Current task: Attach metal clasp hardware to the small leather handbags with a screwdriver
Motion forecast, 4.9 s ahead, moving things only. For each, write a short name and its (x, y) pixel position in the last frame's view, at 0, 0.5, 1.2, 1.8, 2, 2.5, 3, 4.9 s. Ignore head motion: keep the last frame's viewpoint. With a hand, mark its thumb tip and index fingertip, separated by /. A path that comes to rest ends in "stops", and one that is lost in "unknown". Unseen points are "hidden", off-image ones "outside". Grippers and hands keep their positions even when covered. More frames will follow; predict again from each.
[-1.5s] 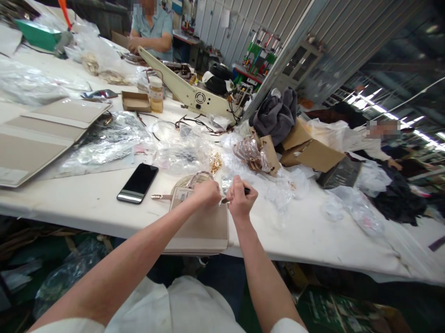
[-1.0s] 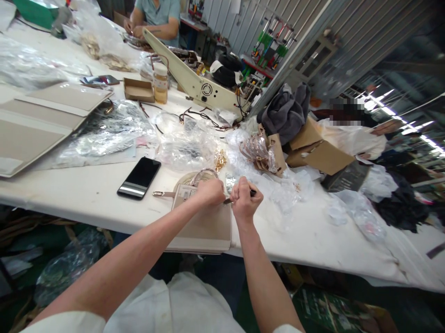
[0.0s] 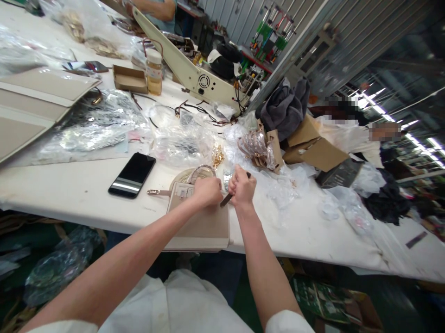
black metal hand tool: (234, 191) (235, 192) (232, 183) (235, 195) (233, 197) (242, 194) (227, 193) (181, 189)
left hand: (218, 194)/(218, 191) (216, 194)/(218, 191) (216, 195)/(219, 191) (215, 194)/(219, 191) (214, 194)/(218, 191) (194, 174)/(198, 169) (177, 189)/(175, 184) (175, 193)/(168, 194)
right hand: (233, 159)/(238, 177) (241, 170)/(239, 190) (234, 157)/(237, 177) (238, 174)/(237, 193) (236, 178)/(234, 197) (252, 174)/(246, 189) (237, 169)/(228, 191) (185, 166)/(188, 189)

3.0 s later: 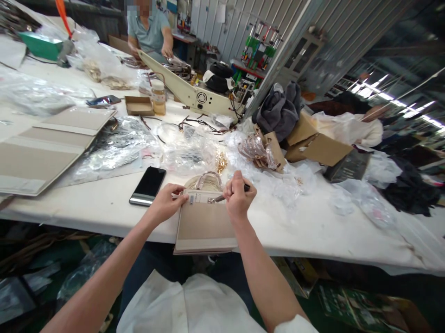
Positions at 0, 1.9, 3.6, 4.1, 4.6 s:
black metal hand tool: (232, 193) (192, 193) (190, 184) (191, 194) (188, 196)
left hand: (188, 195)/(186, 191) (187, 200)/(180, 201) (182, 201)/(176, 204) stops
right hand: (238, 172)/(232, 192) (194, 174)/(197, 193) (186, 156)/(195, 174) (192, 170)/(195, 191) (180, 175)/(187, 193)

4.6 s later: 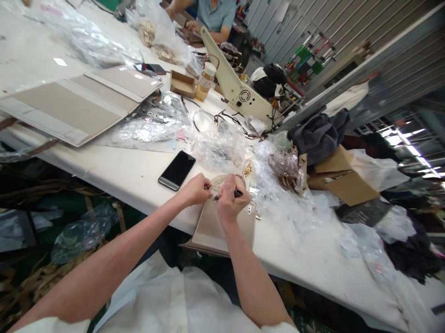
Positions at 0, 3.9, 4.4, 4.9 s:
black metal hand tool: (229, 195) hidden (279, 234) (279, 234)
small beige handbag: (219, 225) hidden hidden (239, 227)
thin white tape roll: hidden (248, 272) (324, 310) (312, 244)
right hand: (228, 172)/(226, 192) (256, 267)/(255, 269) (325, 310)/(333, 308) (328, 263)/(321, 256)

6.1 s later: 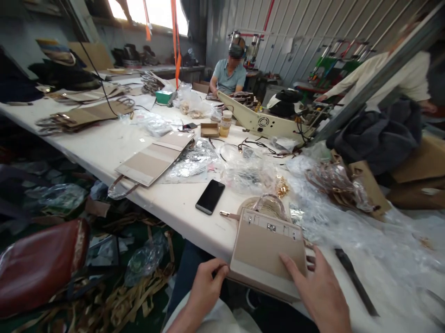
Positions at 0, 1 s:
small beige handbag: (268, 252) (277, 243)
left hand: (228, 268)/(232, 277) (246, 249)/(239, 249)
right hand: (285, 251)/(312, 245) (297, 238)/(311, 228)

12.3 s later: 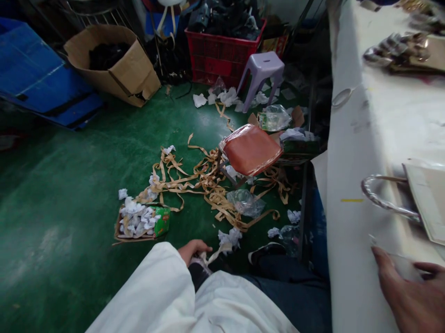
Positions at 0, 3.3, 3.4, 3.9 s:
long tan strip: hidden (276, 186) (284, 189) (299, 176)

